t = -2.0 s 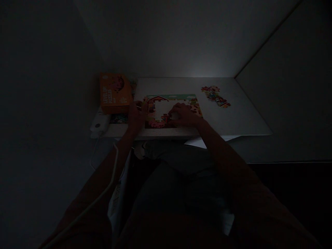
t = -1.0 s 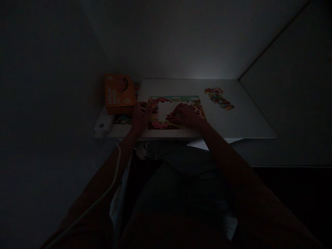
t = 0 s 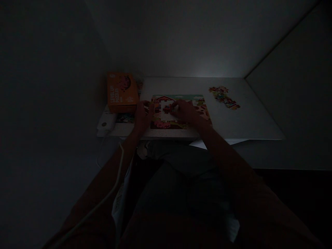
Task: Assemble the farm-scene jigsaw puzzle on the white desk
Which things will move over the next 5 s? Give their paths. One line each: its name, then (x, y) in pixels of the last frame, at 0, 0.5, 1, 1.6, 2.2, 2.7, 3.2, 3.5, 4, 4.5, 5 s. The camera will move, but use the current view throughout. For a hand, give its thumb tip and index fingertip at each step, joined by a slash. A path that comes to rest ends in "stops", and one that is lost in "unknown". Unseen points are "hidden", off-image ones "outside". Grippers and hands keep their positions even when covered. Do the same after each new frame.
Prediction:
green and pink puzzle piece: hidden hidden hidden (163, 111) (188, 101) (187, 112) (183, 113) stops
left hand: (154, 103)/(149, 104) (154, 104)/(149, 104) (155, 104)/(150, 104) (163, 118)/(162, 108) stops
right hand: (169, 111)/(170, 108) (168, 112)/(162, 109) (168, 112)/(161, 110) (168, 116)/(168, 108) (191, 107)/(194, 99) (192, 118)/(192, 111) (188, 119)/(188, 112) (188, 118)/(186, 111) (186, 116)/(182, 113) (186, 116)/(183, 113) (186, 107)/(188, 101)

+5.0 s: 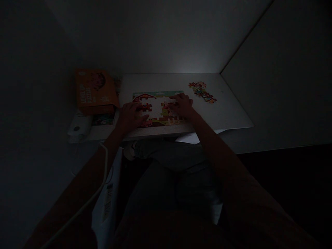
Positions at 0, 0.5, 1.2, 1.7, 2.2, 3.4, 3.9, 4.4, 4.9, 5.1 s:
right hand: (168, 104)/(170, 98) (165, 108)/(167, 100) (163, 109)/(166, 102) (165, 116)/(167, 103) (165, 114)/(167, 102) (204, 98)/(212, 95) (205, 100)/(210, 97) (204, 101)/(209, 97) (202, 101)/(206, 94) (200, 99)/(204, 93)

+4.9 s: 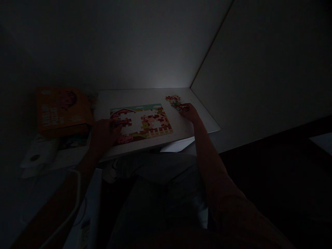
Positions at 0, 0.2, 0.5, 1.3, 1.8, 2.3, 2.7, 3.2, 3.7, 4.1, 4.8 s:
red and white barn-roof puzzle piece: hidden hidden hidden (127, 122) (128, 120) (134, 116) (127, 118) stops
red, black and white puzzle piece: hidden hidden hidden (116, 123) (113, 120) (98, 115) (99, 115) (99, 116) (99, 116) (102, 116) (115, 119)
yellow-green puzzle piece: hidden hidden hidden hidden (122, 129) (108, 123) (108, 123) (109, 124) (109, 124) (110, 124) (115, 129)
left hand: (121, 126)/(116, 123) (120, 126)/(116, 123) (120, 126)/(116, 123) (123, 127)/(120, 132) (117, 123)/(114, 128) (103, 118)/(101, 125) (103, 118)/(102, 125) (104, 119)/(103, 125) (105, 119)/(103, 126) (106, 121)/(104, 127) (114, 125)/(114, 127)
right hand: (179, 112)/(181, 106) (177, 111)/(179, 106) (173, 107)/(174, 104) (123, 122)/(128, 121) (128, 130)/(121, 120) (133, 119)/(131, 116) (128, 119)/(126, 118) (130, 119)/(125, 119) (128, 123)/(122, 119) (127, 123)/(123, 118) (118, 119)/(116, 116)

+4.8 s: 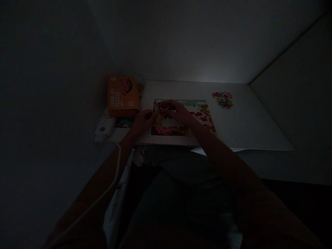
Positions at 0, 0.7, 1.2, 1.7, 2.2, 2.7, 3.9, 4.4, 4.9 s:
red, black and white puzzle piece: (159, 108) (182, 106) (185, 110) (181, 117) (176, 114) stops
right hand: (162, 109)/(160, 105) (182, 103)/(183, 105) (186, 105)/(182, 105) (183, 122)/(182, 113) (181, 118)/(179, 112) (180, 117)/(178, 112) (177, 115)/(173, 113) (165, 120)/(161, 105) (165, 120)/(162, 109)

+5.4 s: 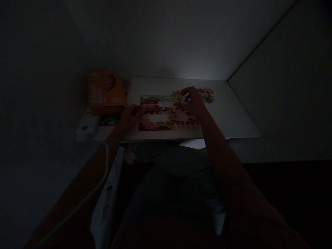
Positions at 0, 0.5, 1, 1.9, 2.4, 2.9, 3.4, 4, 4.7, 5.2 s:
yellow-green puzzle piece: (176, 96) (187, 105) (182, 106) (179, 105) (177, 105) (176, 105) (175, 104) (173, 104) stops
blue farmer puzzle piece: (207, 98) (207, 98) (207, 98) (207, 98) (207, 98) (207, 98) (207, 98) (207, 98) (206, 97) (186, 95)
right hand: (173, 104)/(178, 94) (177, 108)/(186, 105) (180, 109)/(179, 103) (171, 104)/(176, 104) (174, 104)/(173, 101) (173, 104)/(173, 101) (172, 104)/(173, 102) (176, 100)/(176, 97) (203, 99)/(208, 92) (184, 93)/(187, 93)

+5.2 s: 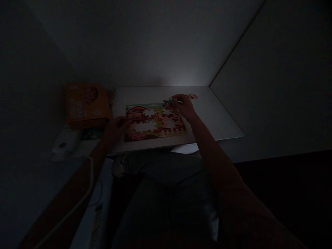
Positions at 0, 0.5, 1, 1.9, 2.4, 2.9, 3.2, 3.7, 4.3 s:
blue farmer puzzle piece: (169, 104) (133, 117) (137, 119) (149, 124) (150, 124) (149, 124) (149, 124) (149, 125) hidden
right hand: (168, 101)/(172, 100) (135, 115)/(138, 114) (141, 124)/(136, 112) (152, 132)/(153, 124) (155, 126)/(151, 120) (153, 127)/(150, 120) (153, 127)/(150, 122) (148, 124)/(145, 114) (136, 119)/(140, 120)

